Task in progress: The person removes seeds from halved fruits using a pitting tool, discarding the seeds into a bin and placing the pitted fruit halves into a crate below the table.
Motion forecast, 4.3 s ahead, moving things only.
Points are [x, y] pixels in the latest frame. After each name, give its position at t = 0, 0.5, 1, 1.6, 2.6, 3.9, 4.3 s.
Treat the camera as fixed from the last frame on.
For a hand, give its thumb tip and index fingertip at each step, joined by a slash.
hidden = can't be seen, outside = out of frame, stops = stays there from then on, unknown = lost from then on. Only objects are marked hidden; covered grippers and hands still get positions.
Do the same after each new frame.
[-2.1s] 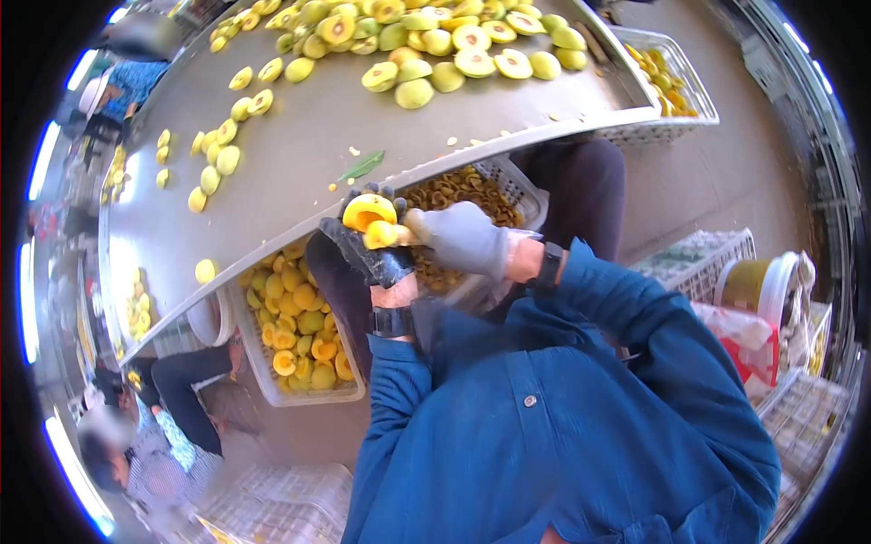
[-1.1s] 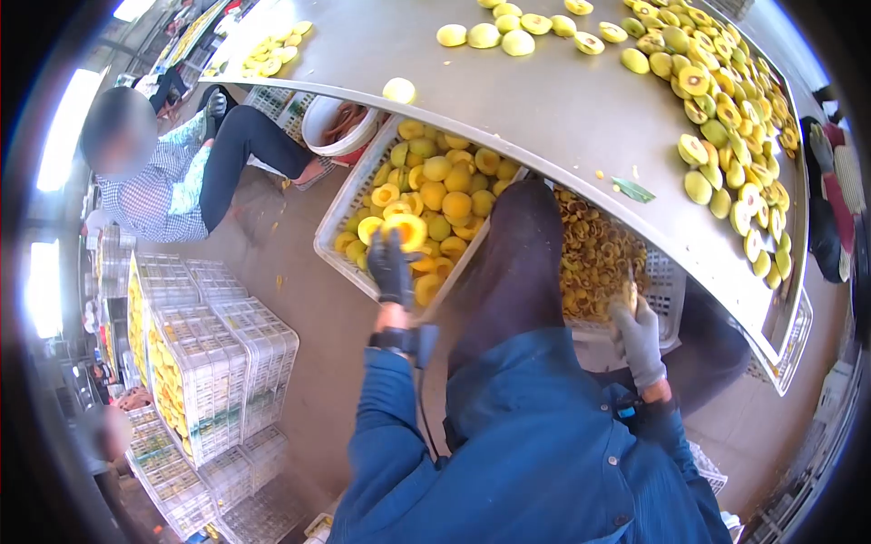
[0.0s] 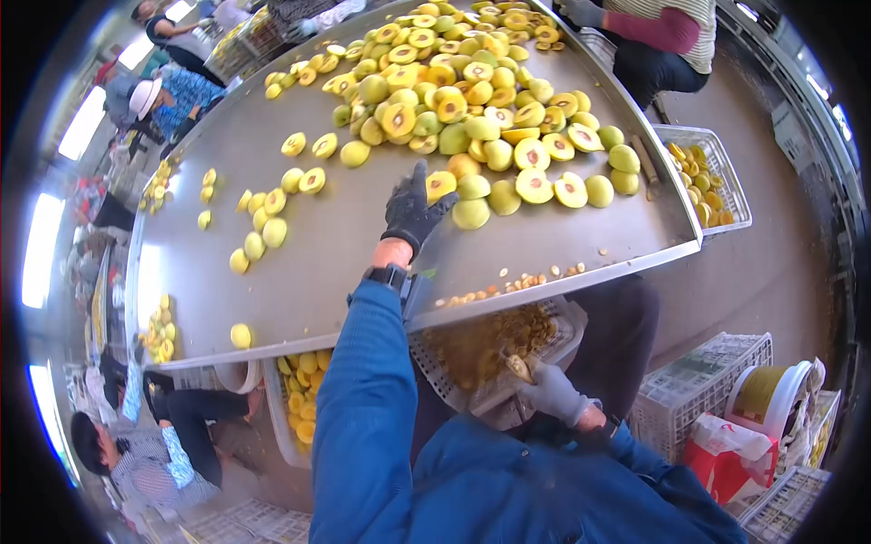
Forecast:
wooden-handled pitting tool: [519, 367] [536, 275] [475, 359] [457, 377] [457, 412] hidden hidden
yellow peach half: [440, 186] [478, 266] [431, 353] [436, 371] [448, 391] [321, 411] hidden
left hand: [450, 197]/[420, 165] [483, 292]/[489, 221] [393, 369]/[418, 315] [410, 385]/[426, 337] [409, 392]/[460, 370] [289, 417]/[307, 396] [305, 443]/[297, 438]
right hand: [513, 380]/[518, 369] [516, 292]/[511, 281] [470, 378]/[495, 363] [466, 402]/[485, 385] [468, 444]/[462, 425] [457, 334]/[467, 319] [490, 359]/[493, 345]

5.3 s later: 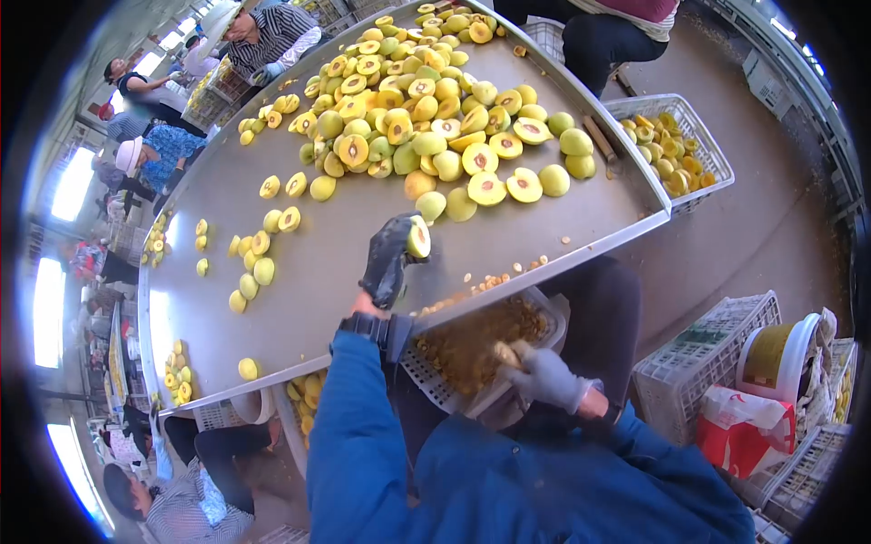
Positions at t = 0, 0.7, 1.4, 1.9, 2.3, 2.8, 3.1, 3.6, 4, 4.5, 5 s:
wooden-handled pitting tool: [505, 354] [425, 361] [436, 368] [444, 371] [449, 380] [446, 390] [447, 395] [473, 354] [497, 333] [513, 341] [451, 341]
yellow-green peach half: [418, 238] [407, 345] [406, 353] [416, 353] [419, 365] [421, 369] [429, 375] [372, 349] hidden hidden hidden
yellow-green peach half: [430, 207] [430, 207] [430, 207] [430, 207] [430, 207] [430, 207] [430, 207] [430, 207] [430, 207] [427, 232] [422, 327]
left hand: [407, 224]/[412, 213] [359, 350]/[387, 322] [351, 348]/[403, 323] [411, 397]/[400, 371] [381, 346]/[426, 339] [393, 365]/[425, 339] [393, 374]/[435, 354] [334, 354]/[361, 328] [296, 367]/[281, 360] [424, 222]/[428, 217] [445, 346]/[424, 323]
right hand: [503, 373]/[510, 354] [439, 383]/[448, 368] [435, 391]/[441, 368] [458, 389]/[469, 376] [461, 406]/[458, 385] [449, 413]/[457, 411] [451, 416]/[456, 416] [478, 367]/[489, 359] [493, 348]/[506, 332] [508, 357]/[516, 343] [457, 361]/[469, 344]

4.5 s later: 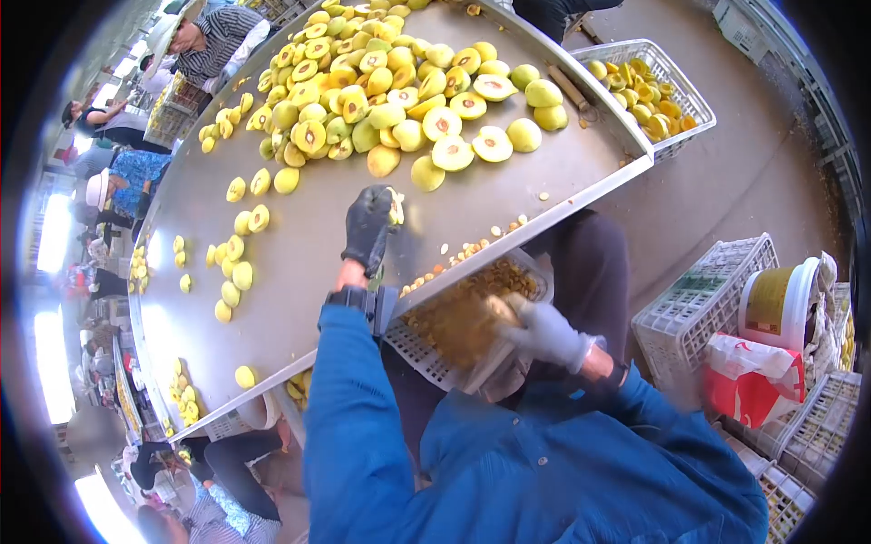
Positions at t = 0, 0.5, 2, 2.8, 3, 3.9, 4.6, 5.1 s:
wooden-handled pitting tool: [499, 310] [431, 322] [432, 343] [510, 320] [505, 294] [424, 348] [446, 375] [485, 317]
yellow-green peach half: [395, 208] [397, 310] [365, 336] hidden hidden hidden hidden hidden
yellow-green peach half: [427, 173] [427, 173] [427, 173] [429, 173] [401, 211] [388, 332] [400, 330] hidden
left hand: [389, 198]/[393, 193] [425, 329]/[398, 306] [360, 338]/[353, 312] [441, 174]/[424, 150] [395, 200]/[401, 189] [392, 358]/[392, 325] [356, 321]/[402, 303] [305, 363]/[297, 355]
right hand: [497, 328]/[504, 312] [440, 341]/[449, 322] [440, 364]/[450, 348] [511, 336]/[520, 324] [501, 318]/[508, 307] [432, 364]/[443, 351] [459, 397]/[467, 413] [494, 330]/[501, 317]

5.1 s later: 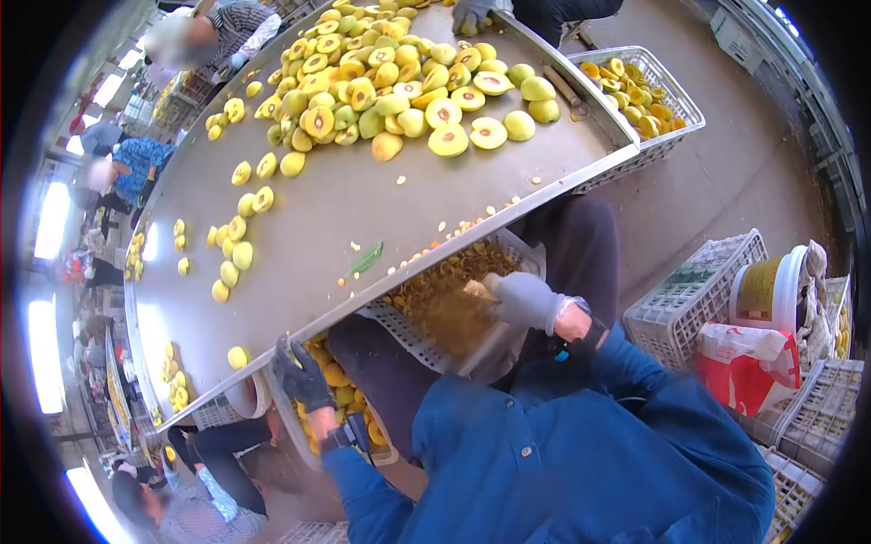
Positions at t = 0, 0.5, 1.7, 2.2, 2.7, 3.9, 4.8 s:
wooden-handled pitting tool: [479, 291] [500, 282] [415, 307] [420, 300] [413, 286] [426, 330] [411, 336]
yellow peach half: [448, 140] [455, 135] [379, 293] [393, 283] [393, 273] [403, 308] [387, 311]
left hand: [300, 333]/[293, 326] [467, 146]/[447, 122] [339, 311]/[347, 267] [362, 284]/[367, 255] [368, 270]/[374, 249] [348, 307]/[384, 277] [327, 309]/[373, 283]
right hand: [488, 304]/[495, 292] [502, 295]/[513, 287] [429, 332]/[440, 312] [445, 324]/[447, 305] [443, 314]/[440, 298] [435, 356]/[437, 341] [423, 359]/[422, 344]

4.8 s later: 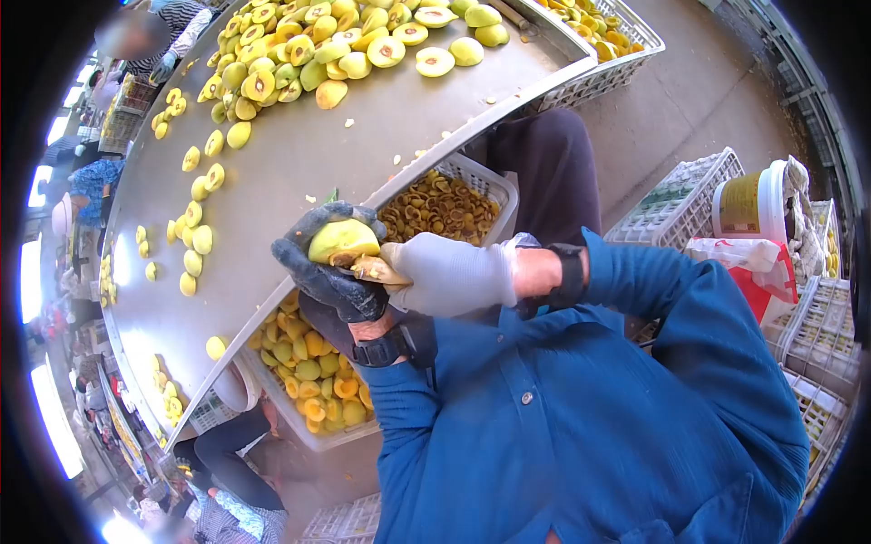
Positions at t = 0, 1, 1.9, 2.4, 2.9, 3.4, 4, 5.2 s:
wooden-handled pitting tool: [376, 271] [443, 228] hidden hidden hidden hidden hidden hidden
yellow peach half: [343, 243] [310, 280] hidden hidden hidden hidden hidden hidden
left hand: [276, 250]/[323, 214] [273, 296]/[291, 264] [281, 73]/[260, 63] [286, 124]/[278, 110] [231, 134]/[218, 127] [257, 127]/[250, 109] [241, 89]/[231, 79] [230, 123]/[219, 114]
right hand: [392, 294]/[390, 279] [445, 236]/[440, 226] [440, 239]/[448, 228] [434, 255]/[437, 239] [421, 243]/[422, 232] [422, 249]/[414, 233] [422, 240]/[415, 230] [429, 243]/[420, 238]

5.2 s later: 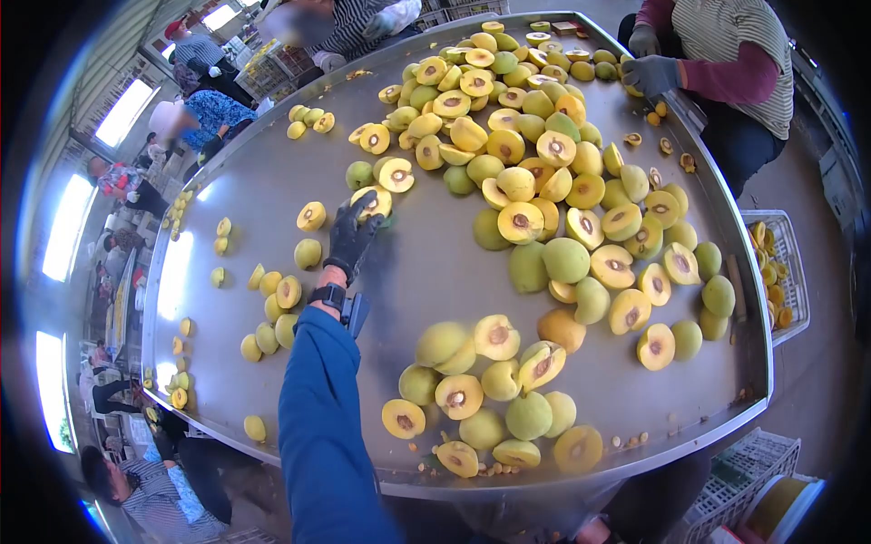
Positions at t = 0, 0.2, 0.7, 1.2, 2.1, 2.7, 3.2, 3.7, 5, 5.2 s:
wooden-handled pitting tool: hidden hidden hidden [537, 500] outside outside outside [542, 528] outside outside
yellow peach half: [403, 418] [403, 418] [403, 418] [403, 418] [403, 418] [403, 418] [403, 418] [403, 418] outside outside
left hand: [380, 219]/[371, 194] [387, 234]/[372, 198] [511, 275]/[518, 238] [475, 402]/[492, 355] outside outside outside outside/[448, 529] outside outside
right hand: [529, 496]/[523, 481] [521, 502]/[521, 484] [517, 501]/[519, 479] [536, 514]/[543, 497] outside outside outside [539, 542]/[551, 531] outside outside

